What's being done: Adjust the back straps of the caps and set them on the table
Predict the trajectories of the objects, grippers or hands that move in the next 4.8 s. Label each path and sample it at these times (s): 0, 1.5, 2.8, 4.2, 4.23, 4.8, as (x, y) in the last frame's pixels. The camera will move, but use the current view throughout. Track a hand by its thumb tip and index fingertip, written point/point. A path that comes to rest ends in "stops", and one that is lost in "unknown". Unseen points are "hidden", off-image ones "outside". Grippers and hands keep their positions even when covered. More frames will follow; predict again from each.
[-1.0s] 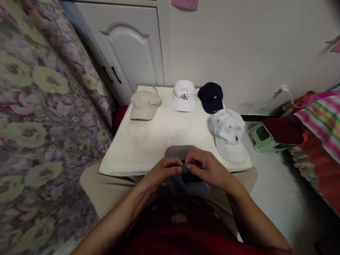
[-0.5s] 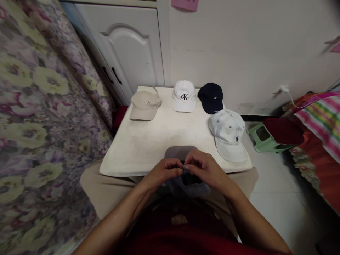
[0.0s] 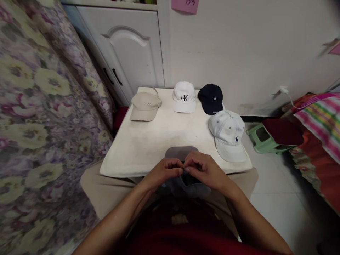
gray Always baseball cap: (185, 176) (178, 180) stops
left hand: (184, 172)/(183, 173) (169, 170)/(168, 176) (173, 173)/(171, 176) (173, 169)/(169, 168) (173, 169)/(169, 168) (173, 172)/(168, 176)
right hand: (187, 170)/(185, 170) (171, 175)/(168, 170) (175, 177)/(172, 170) (175, 175)/(173, 168) (175, 175)/(173, 168) (174, 174)/(176, 171)

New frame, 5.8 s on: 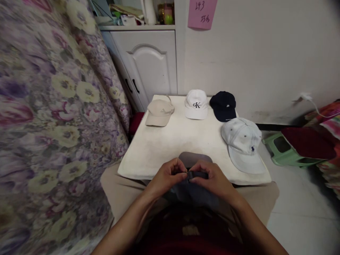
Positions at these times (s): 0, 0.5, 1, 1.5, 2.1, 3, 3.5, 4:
gray Always baseball cap: (193, 184) (194, 184) (194, 183) (196, 180) (197, 178) (199, 182) (203, 183) (199, 187)
left hand: (189, 175)/(183, 173) (189, 176)/(188, 178) (191, 172)/(186, 182) (195, 179)/(190, 184) (198, 178)/(191, 184) (195, 169)/(196, 176) (192, 165)/(193, 165) (178, 152)/(184, 155)
right hand: (191, 180)/(189, 176) (194, 179)/(190, 173) (194, 179)/(192, 172) (194, 180)/(192, 174) (197, 177)/(198, 173) (208, 163)/(205, 169) (223, 146)/(217, 155) (214, 140)/(211, 146)

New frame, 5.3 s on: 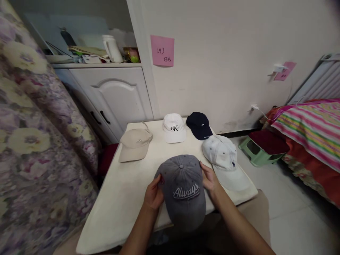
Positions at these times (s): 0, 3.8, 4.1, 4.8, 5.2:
gray Always baseball cap: (183, 189) (187, 214) (188, 210) (190, 197) (183, 165)
right hand: (199, 165)/(194, 166) (206, 196)/(199, 181) (208, 194)/(199, 182) (206, 171)/(200, 175) (194, 147)/(192, 143)

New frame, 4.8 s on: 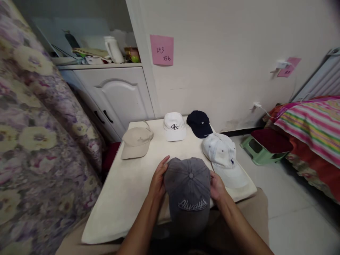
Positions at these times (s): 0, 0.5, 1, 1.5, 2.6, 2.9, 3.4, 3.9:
gray Always baseball cap: (188, 193) (182, 162) (181, 160) (183, 162) (183, 168) (180, 167) (181, 161) (181, 159)
left hand: (171, 164)/(169, 157) (164, 145)/(163, 138) (167, 152)/(164, 145) (170, 154)/(172, 151) (162, 156)/(169, 153) (160, 154)/(164, 153) (166, 150)/(169, 148) (166, 147)/(169, 143)
right hand: (204, 168)/(198, 172) (192, 144)/(191, 140) (189, 144)/(188, 141) (194, 156)/(193, 153) (196, 158)/(193, 154) (195, 159)/(191, 155) (195, 156)/(193, 148) (193, 153)/(193, 146)

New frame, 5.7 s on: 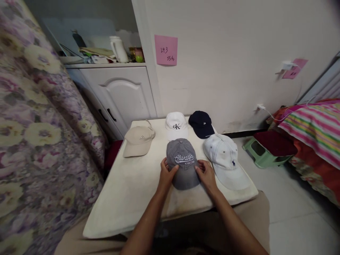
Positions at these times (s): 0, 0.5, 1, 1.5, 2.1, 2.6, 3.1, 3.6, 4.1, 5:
beige baseball cap: (139, 140) (139, 140) (139, 140) (139, 140) (137, 146) (136, 151) (142, 178) (158, 198) (181, 221) (191, 250)
left hand: (177, 165)/(167, 158) (178, 170)/(169, 159) (179, 174)/(169, 161) (162, 172)/(156, 166) unknown
right hand: (196, 167)/(197, 162) (197, 166)/(198, 162) (198, 167)/(197, 163) (200, 168)/(200, 165) (202, 173)/(202, 170) (205, 172)/(204, 169) (182, 193)/(180, 190) (182, 191)/(172, 184) (213, 198)/(196, 188) (226, 234)/(215, 221)

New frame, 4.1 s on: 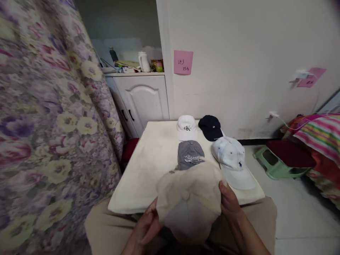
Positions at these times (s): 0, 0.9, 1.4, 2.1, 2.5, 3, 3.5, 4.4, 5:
beige baseball cap: (189, 203) (198, 224) (198, 227) (202, 221) (202, 225) (203, 225) (205, 220) (204, 239) (203, 239)
right hand: (218, 182)/(204, 176) (227, 210)/(219, 202) (236, 217)/(222, 209) (235, 193)/(229, 195) (234, 190)/(230, 199) (222, 174)/(214, 184) (234, 165)/(222, 173) (196, 205)/(192, 190) (191, 204)/(194, 201)

